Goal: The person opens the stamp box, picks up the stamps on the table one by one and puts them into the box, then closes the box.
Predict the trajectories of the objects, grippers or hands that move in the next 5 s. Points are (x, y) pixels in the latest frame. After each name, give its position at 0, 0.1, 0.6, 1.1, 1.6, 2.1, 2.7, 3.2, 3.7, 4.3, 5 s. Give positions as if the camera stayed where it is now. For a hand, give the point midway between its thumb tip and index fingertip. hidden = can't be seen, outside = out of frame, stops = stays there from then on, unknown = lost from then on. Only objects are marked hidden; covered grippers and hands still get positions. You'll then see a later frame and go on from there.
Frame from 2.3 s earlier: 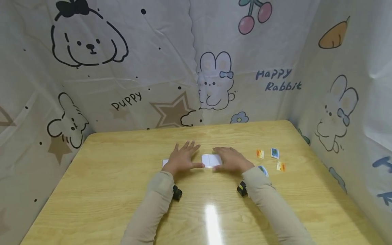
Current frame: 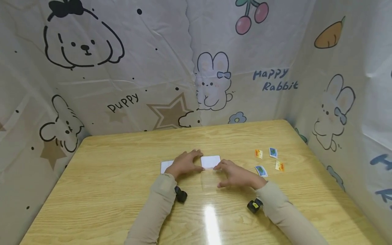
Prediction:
clear plastic box lid: (211, 178) (211, 183) (213, 189) stops
right hand: (214, 176) (215, 180) (215, 186) (216, 188) (214, 178) (205, 164) (183, 159) (176, 158) (173, 159) (173, 164) (175, 165)

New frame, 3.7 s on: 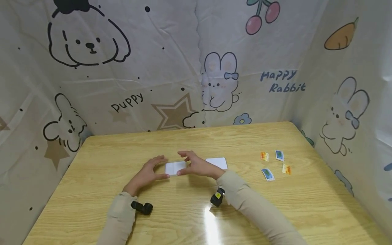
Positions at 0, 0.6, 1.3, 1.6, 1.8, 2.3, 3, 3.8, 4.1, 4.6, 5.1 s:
clear plastic box lid: (176, 167) (176, 167) (176, 168) (176, 168) (176, 168) (176, 168) (175, 173) (178, 197) (178, 202) stops
right hand: (178, 161) (178, 166) (180, 167) (180, 167) (180, 167) (180, 166) (179, 171) (183, 194) (184, 198) stops

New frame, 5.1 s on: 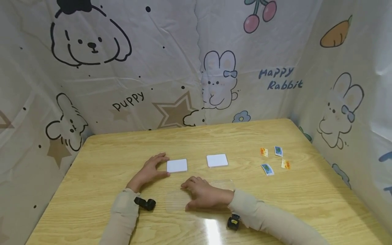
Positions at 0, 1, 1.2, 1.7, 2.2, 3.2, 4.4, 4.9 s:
blue-green stamp: (268, 169) (268, 169) (268, 169) (268, 169) (268, 169) (268, 170) (264, 171) (254, 166)
left hand: (170, 165) (192, 147) (199, 148) (209, 153) (211, 156) unknown
right hand: (183, 194) (220, 157) (229, 154) (248, 156) (258, 161) (261, 170) (258, 170) (249, 165)

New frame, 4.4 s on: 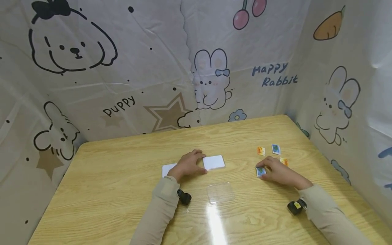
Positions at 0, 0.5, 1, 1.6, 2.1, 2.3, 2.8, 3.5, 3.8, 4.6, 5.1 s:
blue-green stamp: (261, 171) (251, 166) (235, 161) (218, 162) (210, 162) stops
right hand: (255, 170) (245, 166) (231, 160) (215, 160) (208, 161) (207, 161) (206, 162) (223, 150) (238, 143) (267, 142) (271, 145)

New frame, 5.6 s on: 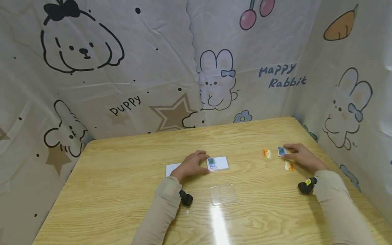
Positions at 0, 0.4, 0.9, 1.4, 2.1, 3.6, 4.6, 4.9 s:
blue-green stamp: (282, 152) (281, 152) (282, 153) (277, 146) (244, 149) (222, 162) stops
right hand: (279, 149) (277, 151) (276, 151) (272, 144) (240, 148) (220, 160) (235, 152) (245, 149)

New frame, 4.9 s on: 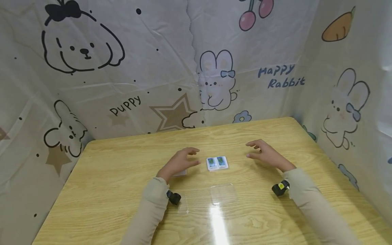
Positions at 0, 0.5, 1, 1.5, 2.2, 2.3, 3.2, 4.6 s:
orange-yellow stamp: (266, 153) (266, 153) (266, 153) (266, 153) (265, 154) (265, 154) (235, 150) (177, 167)
left hand: (199, 155) (183, 159) (175, 163) (173, 165) (172, 169) (172, 169) unknown
right hand: (244, 149) (255, 147) (261, 150) (262, 152) (262, 153) (262, 153) (232, 149) (176, 167)

